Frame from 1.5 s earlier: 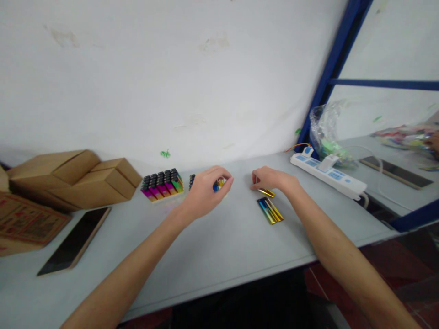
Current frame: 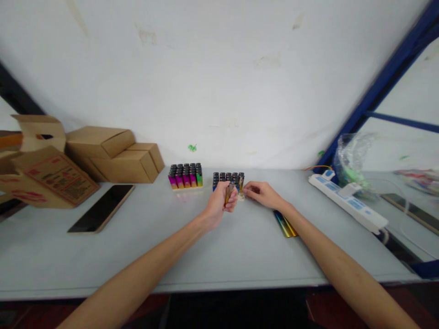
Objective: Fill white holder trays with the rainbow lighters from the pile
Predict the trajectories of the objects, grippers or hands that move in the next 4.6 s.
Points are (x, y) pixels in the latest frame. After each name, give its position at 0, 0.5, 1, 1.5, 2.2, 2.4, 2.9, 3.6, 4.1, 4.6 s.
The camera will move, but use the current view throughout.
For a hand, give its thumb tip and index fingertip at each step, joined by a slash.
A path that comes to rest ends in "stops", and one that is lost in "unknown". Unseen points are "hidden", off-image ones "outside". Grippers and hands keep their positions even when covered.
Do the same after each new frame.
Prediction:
yellow gradient lighter: (228, 195) (232, 175) (243, 178) (242, 185) stops
pair of blue-gold gradient lighters: (284, 225) (284, 225) (284, 225) (284, 225) (284, 225) (283, 219) (244, 219) (232, 208) (228, 204) (223, 204)
yellow gradient lighter: (292, 228) (292, 228) (292, 228) (292, 228) (292, 228) (291, 224) (250, 222) stops
left hand: (230, 183)/(231, 197) (239, 164)/(242, 168) (254, 172)/(250, 171) (251, 180)/(247, 178) (287, 220)/(288, 214) (294, 233)/(296, 220) (251, 226)/(252, 223) (234, 211)/(238, 206) (236, 205)/(232, 201) (228, 191)/(228, 209)
right hand: (243, 192)/(244, 195) (248, 186)/(248, 191) (251, 185)/(249, 188) (251, 186)/(250, 189) (260, 179)/(258, 182) (261, 178)/(260, 181) (259, 181)/(258, 184) stops

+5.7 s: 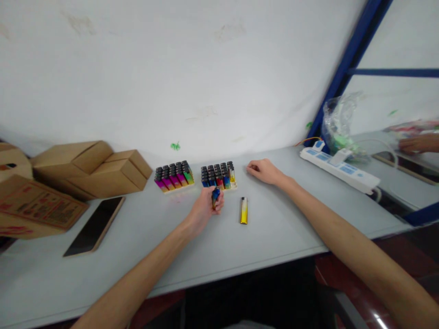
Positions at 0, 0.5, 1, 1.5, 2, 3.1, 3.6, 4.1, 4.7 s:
pair of blue-gold gradient lighters: (215, 198) (214, 197) (214, 198) (220, 179) (233, 165) (232, 175) stops
yellow gradient lighter: (244, 210) (244, 210) (244, 210) (244, 210) (244, 210) (244, 210) (244, 210) (241, 203) (225, 195)
left hand: (217, 187)/(219, 200) (215, 184)/(218, 199) (215, 187)/(217, 199) (225, 171)/(228, 171) (240, 156)/(235, 153) (236, 172)/(233, 169) (237, 175)/(238, 168) (248, 205)/(240, 208) (227, 183)/(232, 194)

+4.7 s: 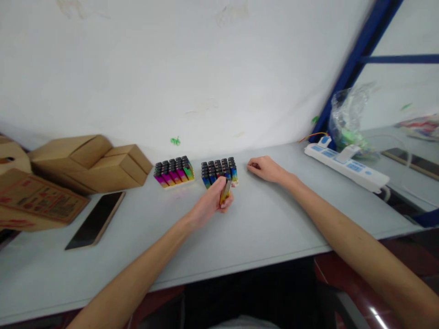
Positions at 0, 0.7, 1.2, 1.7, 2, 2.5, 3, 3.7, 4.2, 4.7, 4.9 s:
yellow gradient lighter: (226, 192) (219, 193) (225, 178) (236, 173) (234, 175) stops
white tray of pink and green lighters: (174, 173) (174, 173) (174, 173) (174, 173) (174, 173) (174, 173) (174, 173) (174, 173) (174, 174) (187, 184) (186, 181)
pink-gold gradient lighter: (160, 180) (160, 180) (160, 180) (160, 180) (160, 180) (160, 180) (160, 180) (160, 180) (161, 181) (170, 191) (171, 188)
left hand: (227, 179)/(233, 191) (220, 180)/(221, 197) (231, 167)/(233, 169) (243, 169)/(237, 165) (240, 171)/(235, 167) (240, 170)/(235, 168) (239, 172)/(239, 163) (214, 179)/(194, 148) (176, 187)/(159, 162) (183, 198)/(178, 175) (186, 196)/(179, 173)
right hand: (248, 167)/(249, 171) (248, 167)/(249, 171) (247, 168)/(249, 173) (246, 168)/(246, 171) (246, 168)/(245, 171) (246, 168)/(246, 171) (246, 168)/(246, 171) (227, 188)/(229, 154) (228, 189)/(232, 155) stops

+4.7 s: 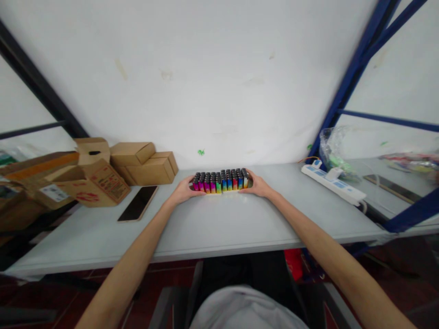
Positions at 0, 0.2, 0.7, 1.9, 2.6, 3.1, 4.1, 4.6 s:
pink-gold gradient lighter: (196, 186) (197, 184) (197, 184) (198, 187) (198, 187) (198, 185) (205, 184) (205, 184)
left hand: (206, 193)/(202, 176) (208, 191)/(203, 175) (207, 193)/(202, 174) (199, 182)/(197, 180) (201, 182)/(198, 179) (203, 194)/(198, 172) (212, 193)/(208, 171) (212, 193)/(208, 172)

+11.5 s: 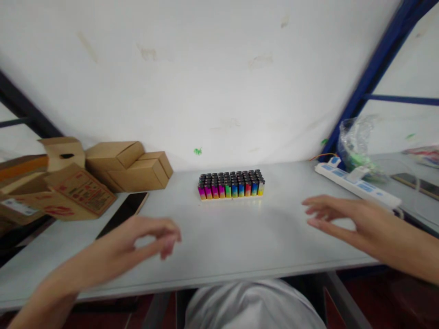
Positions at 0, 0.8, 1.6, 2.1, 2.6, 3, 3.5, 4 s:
yellow gradient lighter: (261, 188) (260, 186) (256, 171) stops
white tray of pink and green lighters: (215, 186) (215, 185) (216, 172) stops
white tray of blue, red and yellow lighters: (247, 185) (247, 183) (244, 170) stops
pink-gold gradient lighter: (202, 192) (201, 191) (204, 176) (205, 175) (206, 175) (203, 174) (190, 173) (188, 182)
left hand: (179, 225)/(176, 234) (217, 199)/(209, 167) (217, 183)/(205, 157) (213, 177)/(204, 162) (211, 177)/(205, 176) (207, 173)/(201, 173) (195, 173)/(186, 162) (192, 179)/(190, 176)
right hand: (306, 213)/(293, 195) (252, 196)/(253, 163) (248, 180)/(250, 155) (248, 179)/(247, 163) stops

